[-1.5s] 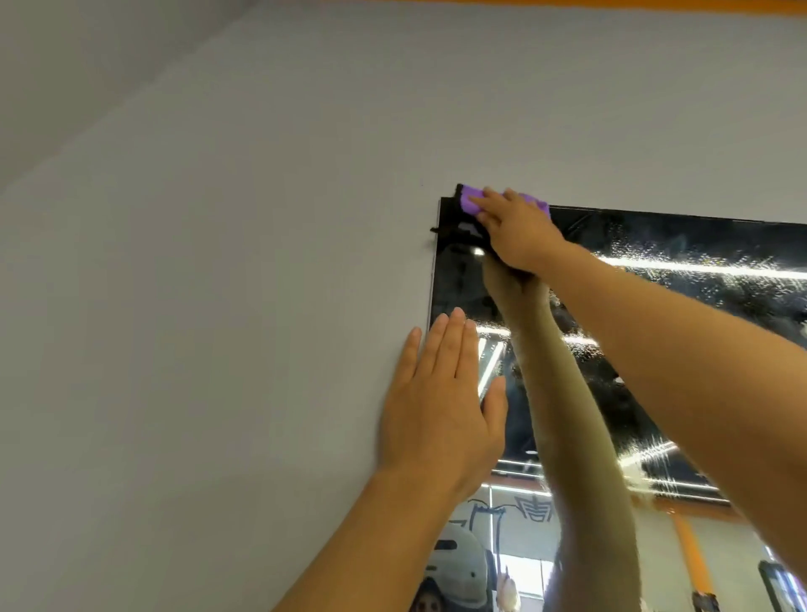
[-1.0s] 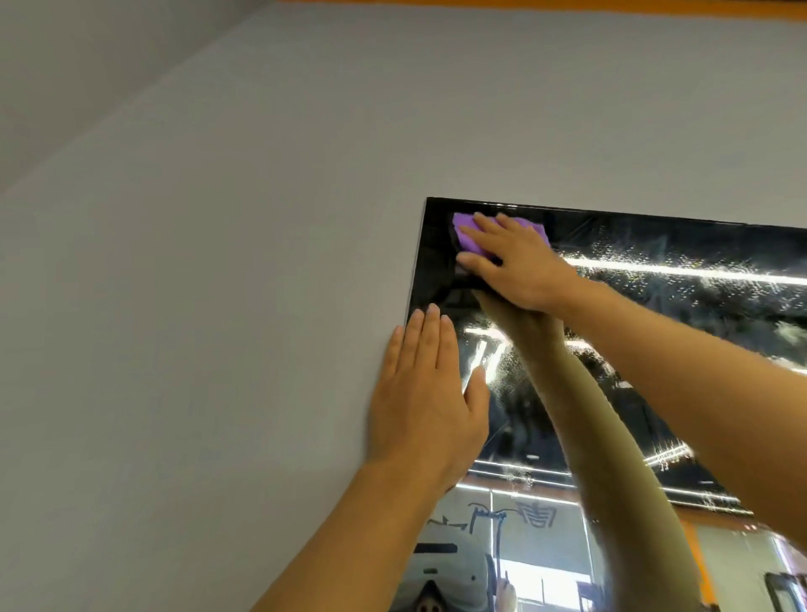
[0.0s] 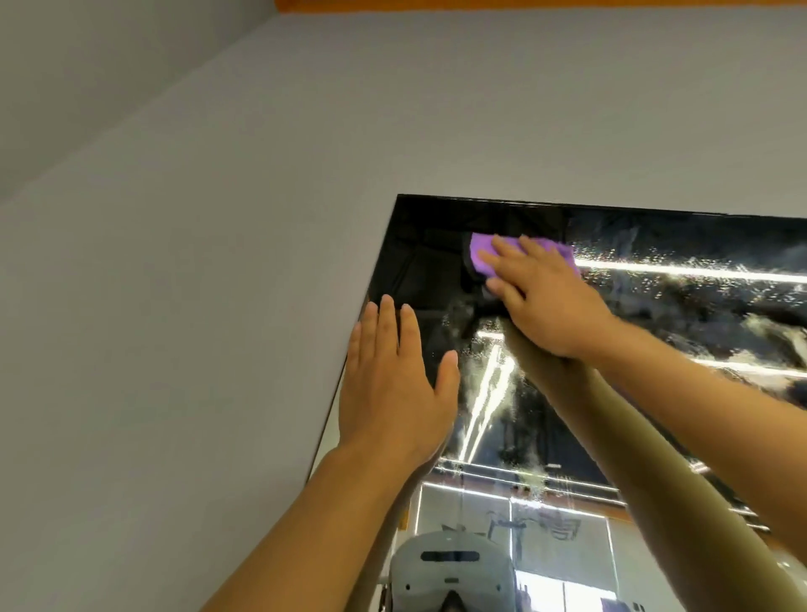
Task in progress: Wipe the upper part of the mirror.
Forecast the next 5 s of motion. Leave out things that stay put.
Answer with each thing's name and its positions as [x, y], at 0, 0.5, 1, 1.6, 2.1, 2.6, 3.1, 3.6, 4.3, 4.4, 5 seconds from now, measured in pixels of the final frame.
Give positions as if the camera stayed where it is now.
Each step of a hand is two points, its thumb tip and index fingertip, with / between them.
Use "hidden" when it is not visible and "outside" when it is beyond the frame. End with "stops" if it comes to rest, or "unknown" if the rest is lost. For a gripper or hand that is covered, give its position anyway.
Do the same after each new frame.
purple cloth with black trim: [520, 260] [560, 216] [586, 215] [625, 241] [688, 333] [673, 226] [718, 259] outside [793, 264] outside outside
left hand: [447, 342]/[400, 290] [502, 340]/[457, 286] [524, 347]/[472, 295] [562, 345]/[524, 297] [598, 360]/[539, 301] [617, 368]/[543, 302] [690, 379]/[602, 309] [687, 385]/[601, 314] [684, 381]/[614, 320] [686, 382]/[617, 327] [721, 462]/[632, 391]
right hand: [494, 274]/[483, 246] [529, 224]/[524, 204] [554, 220]/[551, 198] [590, 251]/[580, 224] [670, 369]/[610, 317] [637, 231]/[631, 204] [680, 271]/[664, 239] [787, 373]/[733, 318] [750, 276]/[736, 238] outside/[767, 302] [797, 370]/[759, 319]

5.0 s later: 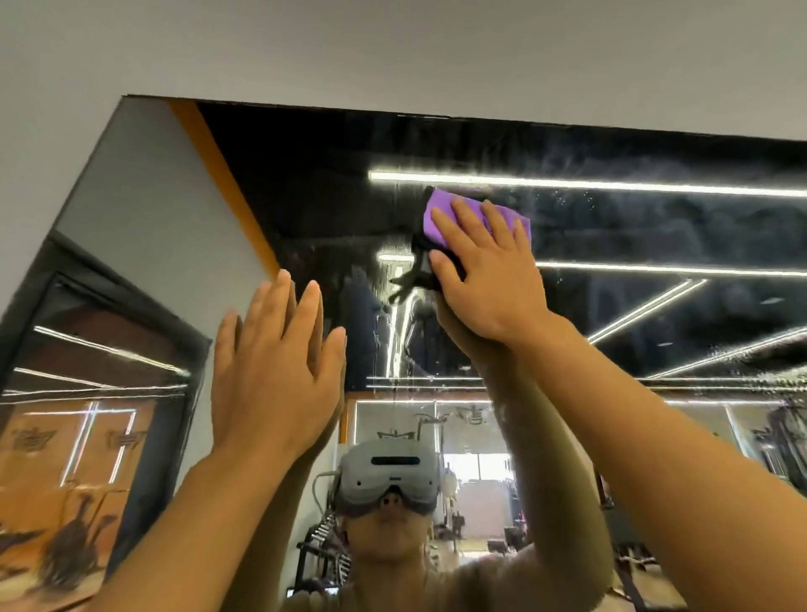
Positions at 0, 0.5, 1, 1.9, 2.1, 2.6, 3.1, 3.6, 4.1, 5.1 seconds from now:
purple cloth with black trim: [477, 230] [490, 380] [477, 378] [400, 463] [384, 403] [383, 335] [352, 245] [279, 386] [255, 311] [151, 382]
left hand: [337, 326]/[312, 280] [342, 398]/[308, 328] [330, 411]/[302, 340] [299, 429]/[285, 363] [291, 430]/[279, 365] [286, 434]/[274, 367] [248, 436]/[239, 370] [148, 444]/[137, 370] [102, 451]/[119, 383] [47, 477]/[62, 398]
right hand: [435, 249]/[437, 210] [450, 422]/[443, 357] [429, 422]/[431, 357] [353, 519]/[353, 440] [341, 455]/[334, 392] [337, 383]/[340, 327] [303, 275]/[317, 233] [237, 435]/[242, 368] [207, 355]/[232, 296] [104, 435]/[134, 364]

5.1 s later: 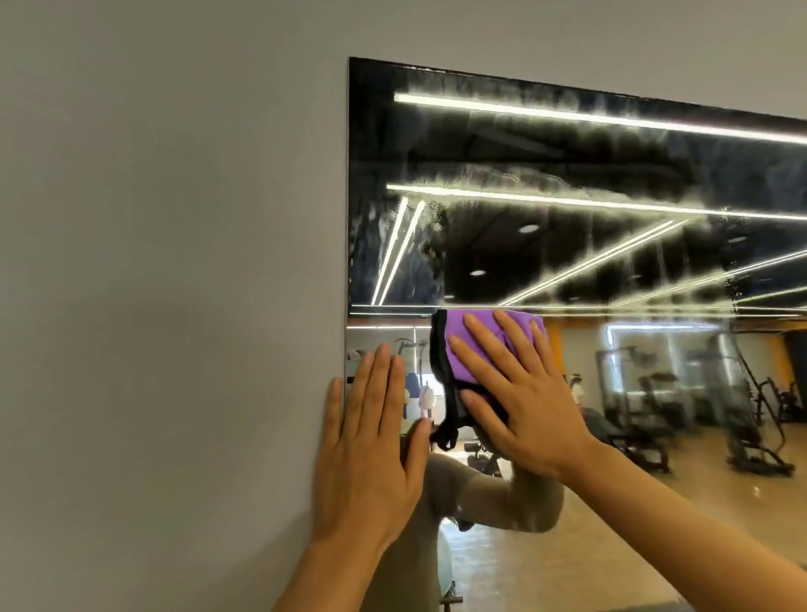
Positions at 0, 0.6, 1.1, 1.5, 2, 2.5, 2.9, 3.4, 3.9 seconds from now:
purple cloth with black trim: [489, 350] [417, 280] [384, 190] [415, 381] [402, 327] [418, 290] [403, 530] [432, 398] [416, 456]
left hand: [426, 417]/[393, 359] [406, 414]/[364, 356] [393, 425]/[348, 365] [385, 443]/[341, 371] [383, 470]/[334, 376] [370, 474]/[329, 382] [337, 442]/[335, 384] stops
right hand: [464, 388]/[456, 334] [388, 318]/[379, 269] [350, 218]/[347, 176] [397, 430]/[374, 376] [373, 370]/[360, 319] [385, 323]/[378, 277] [382, 590]/[352, 529] [400, 439]/[391, 381] [393, 501]/[373, 441]

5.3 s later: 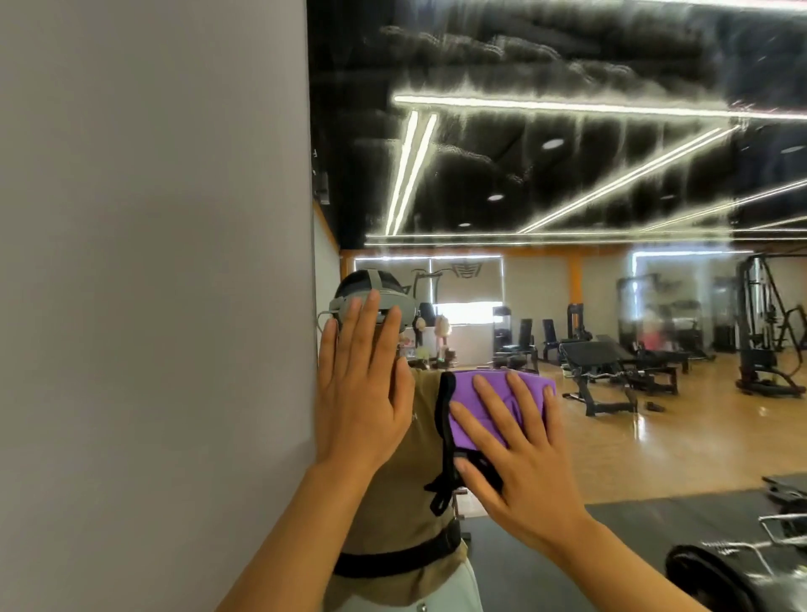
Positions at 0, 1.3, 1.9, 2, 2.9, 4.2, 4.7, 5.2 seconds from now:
purple cloth with black trim: [497, 411] [571, 183] [613, 362] [622, 289] [684, 220] [708, 439] [706, 359] [701, 527]
left hand: [399, 355]/[390, 301] [463, 359]/[449, 305] [526, 376]/[512, 317] [536, 366]/[524, 309] [599, 339]/[572, 288] [617, 396]/[590, 345] [610, 470]/[577, 416] [611, 469]/[578, 415]
right hand: [457, 455]/[456, 395] [526, 215]/[538, 166] [575, 391]/[572, 337] [582, 321]/[583, 268] [646, 257]/[637, 209] [674, 479]/[666, 424] [669, 393]/[663, 341] [678, 570]/[657, 514]

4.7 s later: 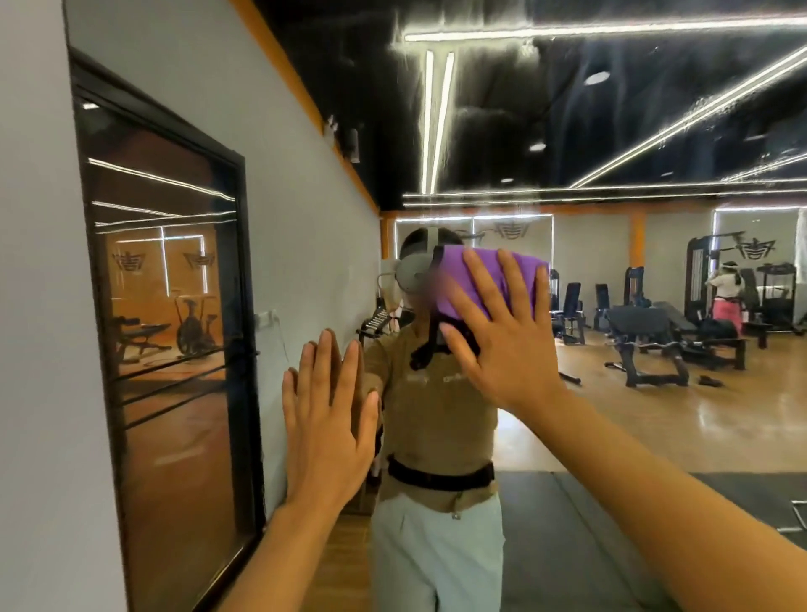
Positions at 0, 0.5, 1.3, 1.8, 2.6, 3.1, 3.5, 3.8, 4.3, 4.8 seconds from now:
purple cloth with black trim: [489, 286] [479, 457] [437, 480] [422, 258] [408, 242] [362, 424] [346, 277] [319, 399] [297, 327] [266, 242]
left hand: [371, 392]/[349, 340] [372, 391]/[350, 339] [337, 412]/[320, 357] [319, 409]/[291, 355] [293, 416]/[261, 363] [281, 424]/[262, 369] [257, 435]/[243, 381] [243, 444]/[233, 388] [226, 445]/[188, 383] [210, 448]/[179, 385]
right hand: [444, 321]/[449, 267] [444, 493]/[439, 442] [405, 521]/[393, 469] [380, 292]/[391, 242] [362, 274]/[373, 223] [345, 469]/[320, 426] [300, 312]/[311, 259] [300, 437]/[280, 397] [267, 361]/[266, 310] [233, 280]/[237, 230]

